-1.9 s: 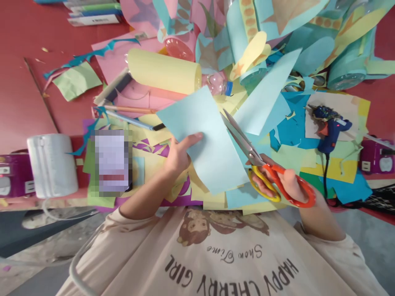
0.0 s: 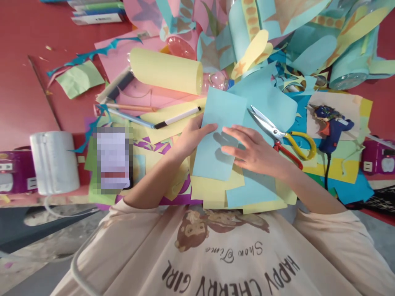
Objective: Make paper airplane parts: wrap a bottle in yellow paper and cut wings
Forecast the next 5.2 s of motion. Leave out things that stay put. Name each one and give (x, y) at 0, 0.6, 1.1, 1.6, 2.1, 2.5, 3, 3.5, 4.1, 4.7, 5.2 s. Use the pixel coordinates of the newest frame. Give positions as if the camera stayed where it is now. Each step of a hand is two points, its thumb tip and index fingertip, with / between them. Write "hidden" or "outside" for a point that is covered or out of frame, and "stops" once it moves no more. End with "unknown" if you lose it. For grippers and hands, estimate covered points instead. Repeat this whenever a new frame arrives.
light blue paper rectangle: (219, 134) (226, 119) (231, 138) (229, 139) (229, 141) (229, 142) (230, 142) (229, 143) (230, 143) (229, 143) (225, 158)
left hand: (219, 124)/(218, 121) (211, 124)/(212, 113) (224, 138)/(222, 120) (223, 136)/(221, 119) (222, 134)/(221, 122) (222, 134)/(221, 125) (221, 133)/(220, 125) (223, 132)/(219, 127) (224, 131)/(220, 128) (223, 131)/(220, 128) (222, 142)/(224, 140)
right hand: (237, 153)/(224, 152) (239, 129)/(250, 135) (242, 132)/(245, 110) (240, 132)/(238, 121) (239, 131)/(237, 124) (239, 131)/(237, 125) (239, 130)/(236, 126) (240, 130)/(236, 126) (241, 129)/(237, 127) (240, 130)/(237, 128) (234, 143)/(236, 144)

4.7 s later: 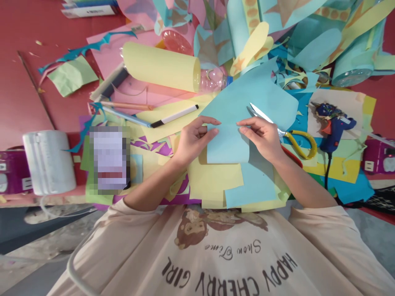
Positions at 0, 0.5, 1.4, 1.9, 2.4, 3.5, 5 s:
light blue paper rectangle: (228, 143) (223, 158) (228, 120) (229, 118) (231, 116) (231, 117) (237, 109)
left hand: (221, 130)/(218, 127) (220, 141)/(222, 139) (214, 127)/(207, 107) (207, 121)/(199, 104) (212, 124)/(208, 120) (211, 126)/(211, 111) (217, 124)/(210, 130)
right hand: (239, 129)/(235, 127) (233, 143)/(235, 143) (248, 123)/(253, 130) (247, 120)/(253, 128) (250, 117)/(256, 126) (250, 118)/(256, 125) (257, 112)/(263, 120)

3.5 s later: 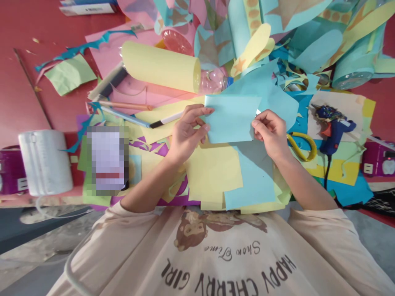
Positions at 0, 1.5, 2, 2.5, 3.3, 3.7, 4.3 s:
scissors with red and yellow handles: (296, 142) (296, 142) (296, 142) (296, 142) (296, 142) (296, 142) (278, 137)
light blue paper rectangle: (231, 118) (238, 110) (235, 110) (234, 115) (234, 136) (231, 129) (217, 128)
left hand: (211, 128)/(211, 112) (217, 126)/(210, 131) (214, 124)/(206, 129) (214, 125)/(210, 121) (218, 133)/(218, 135) (219, 140)/(224, 132) (210, 140)/(213, 125)
right hand: (250, 120)/(256, 127) (258, 114)/(263, 122) (255, 115)/(259, 122) (250, 120)/(261, 132) (267, 109)/(259, 116) (242, 128)/(245, 130) (283, 150)/(284, 133)

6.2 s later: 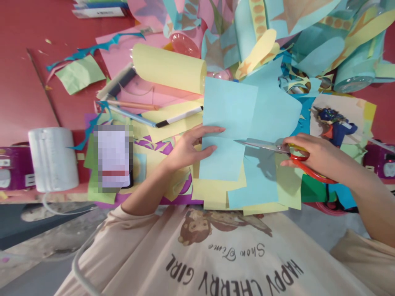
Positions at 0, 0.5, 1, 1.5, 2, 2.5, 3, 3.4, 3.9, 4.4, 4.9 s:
scissors with red and yellow handles: (284, 150) (285, 150) (284, 150) (284, 150) (279, 150) (276, 152) (276, 151) (275, 151) (273, 151) (277, 152) (269, 152)
light blue paper rectangle: (228, 132) (228, 132) (228, 132) (228, 131) (231, 134) (233, 135) (232, 134) (231, 134) (233, 135) stops
left hand: (214, 147)/(223, 131) (215, 147)/(223, 132) (215, 147)/(224, 133) (215, 147)/(224, 133) (217, 149)/(227, 135) (219, 150)/(229, 137) (218, 150)/(228, 134) (219, 149)/(228, 134) (219, 150)/(228, 135) (220, 151)/(230, 135) (222, 152)/(231, 137)
right hand: (280, 164)/(280, 147) (279, 163)/(280, 148) (279, 164)/(279, 149) (281, 163)/(280, 149) (275, 165)/(275, 149) (271, 165)/(271, 152) (272, 165)/(272, 151) (271, 165)/(271, 152) (269, 166)/(269, 153) (273, 165)/(271, 149) (266, 166)/(267, 153)

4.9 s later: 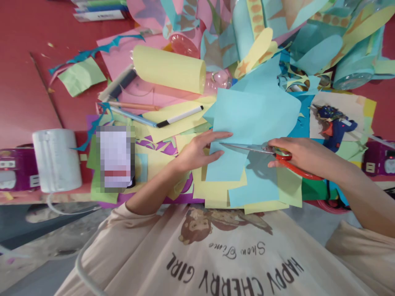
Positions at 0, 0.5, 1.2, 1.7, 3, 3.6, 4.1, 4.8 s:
scissors with red and yellow handles: (269, 150) (272, 149) (270, 150) (269, 150) (309, 148) (287, 140) stops
light blue paper rectangle: (234, 136) (234, 137) (236, 136) (235, 136) (209, 111) (206, 136) (219, 167) (230, 131)
left hand: (222, 151)/(231, 135) (219, 146)/(227, 130) (220, 148)/(229, 130) (220, 149)/(229, 129) (185, 129)/(191, 117) (184, 118)/(187, 129) (227, 144)/(219, 148) (222, 124)/(220, 117)
right hand: (266, 164)/(267, 152) (270, 156)/(269, 152) (266, 164)/(267, 154) (266, 164)/(267, 152) (303, 155)/(309, 153) (286, 148)/(296, 135) (231, 157)/(231, 152) (240, 126)/(240, 121)

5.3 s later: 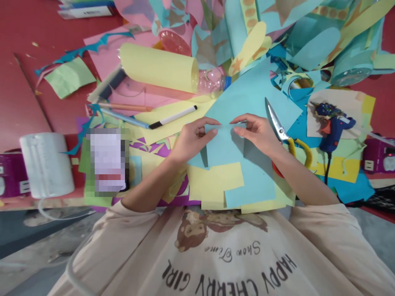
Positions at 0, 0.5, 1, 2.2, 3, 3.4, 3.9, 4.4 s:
left hand: (217, 131)/(220, 128) (217, 133)/(223, 129) (225, 136)/(223, 132) (218, 128)/(219, 129) (221, 131)/(220, 130) (216, 125)/(218, 125) (225, 135)/(224, 135) (223, 133)/(223, 132)
right hand: (231, 129)/(229, 127) (234, 129)/(230, 132) (230, 136)/(226, 131) (236, 128)/(232, 127) (233, 132)/(232, 133) (238, 126)/(236, 127) (232, 133)/(228, 135) (232, 134)/(228, 132)

